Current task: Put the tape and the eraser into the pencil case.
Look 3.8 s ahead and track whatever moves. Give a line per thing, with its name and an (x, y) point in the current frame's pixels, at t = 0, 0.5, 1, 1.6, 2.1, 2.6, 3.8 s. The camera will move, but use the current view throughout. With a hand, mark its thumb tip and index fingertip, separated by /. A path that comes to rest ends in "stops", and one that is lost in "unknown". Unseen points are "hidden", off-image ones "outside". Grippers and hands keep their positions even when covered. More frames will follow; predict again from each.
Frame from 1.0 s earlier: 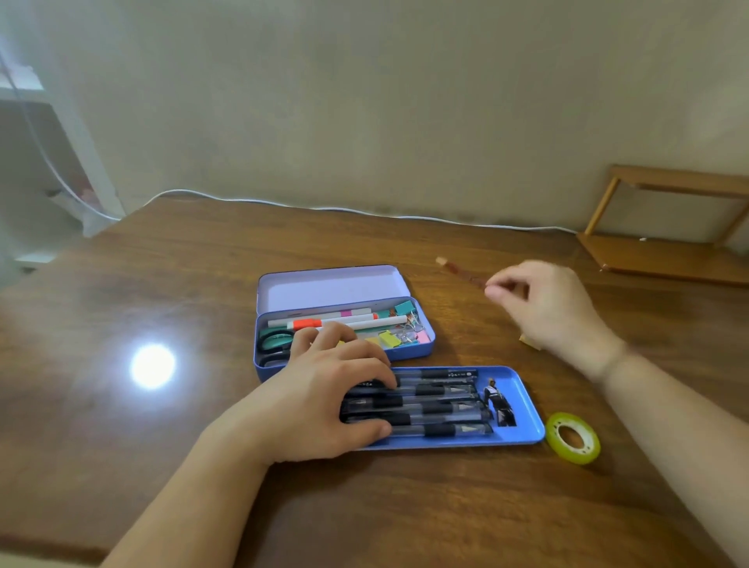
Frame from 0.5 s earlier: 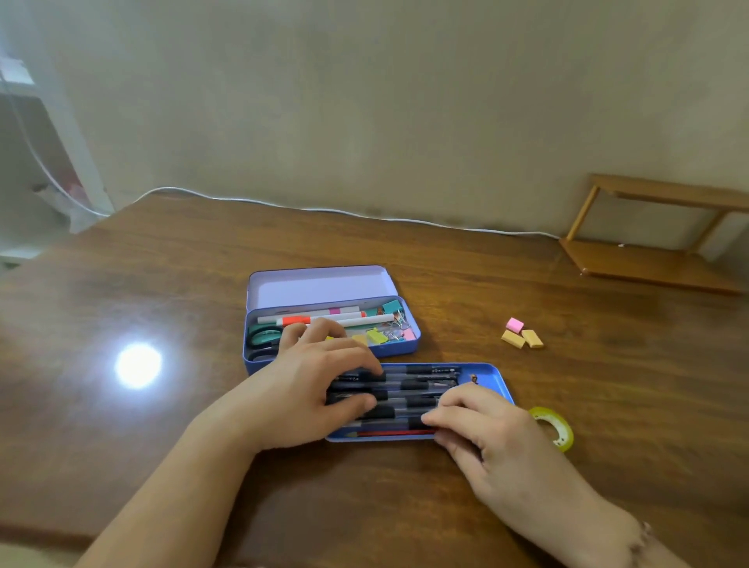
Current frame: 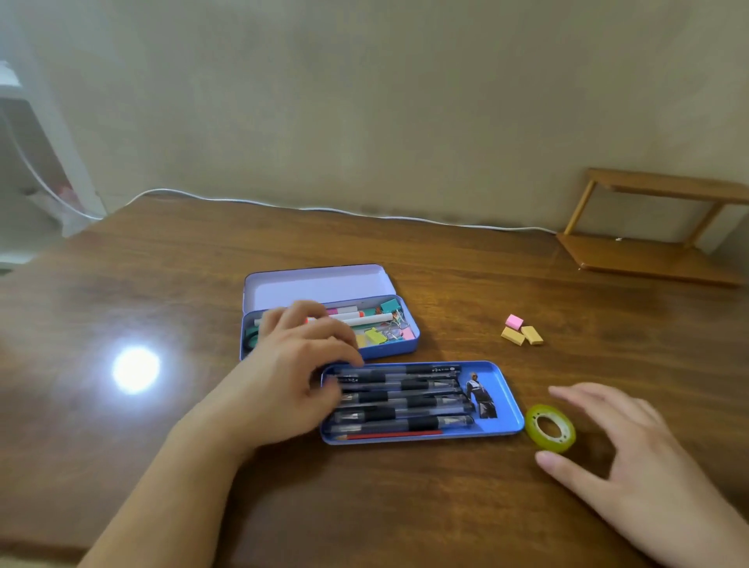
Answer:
yellow-green tape roll: (550, 427) (551, 428) (488, 388) stops
yellow eraser: (513, 336) (513, 336) (513, 336) (513, 336) (513, 334) (492, 407) (488, 408)
left hand: (336, 378)/(363, 370) (300, 368)/(339, 376) (407, 442)/(413, 373) (406, 443)/(413, 370) (418, 436)/(409, 368) (415, 439)/(416, 359) (412, 441)/(415, 364)
right hand: (543, 461)/(536, 389) (541, 464)/(532, 394) (487, 407)/(477, 368) (521, 343)/(516, 322) (517, 337)/(514, 327) (498, 409)/(492, 404) (538, 339)/(532, 327)

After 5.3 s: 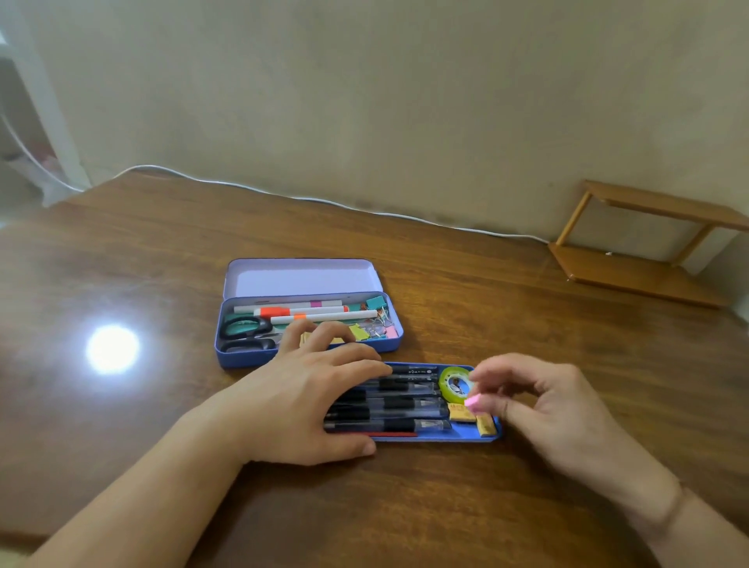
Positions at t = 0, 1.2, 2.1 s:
red pencil: (372, 433) (372, 433) (285, 344)
yellow-green tape roll: (458, 384) (458, 384) (371, 299)
yellow eraser: (462, 413) (462, 413) (373, 318)
yellow eraser: (486, 424) (486, 424) (392, 323)
pink eraser: (474, 402) (478, 433) (377, 326)
blue tray of gel pens: (405, 402) (407, 404) (316, 317)
left hand: (382, 443)/(397, 366) (356, 445)/(373, 351) (263, 352)/(272, 269)
right hand: (477, 405)/(467, 388) (455, 461)/(449, 341) (357, 341)/(358, 254)

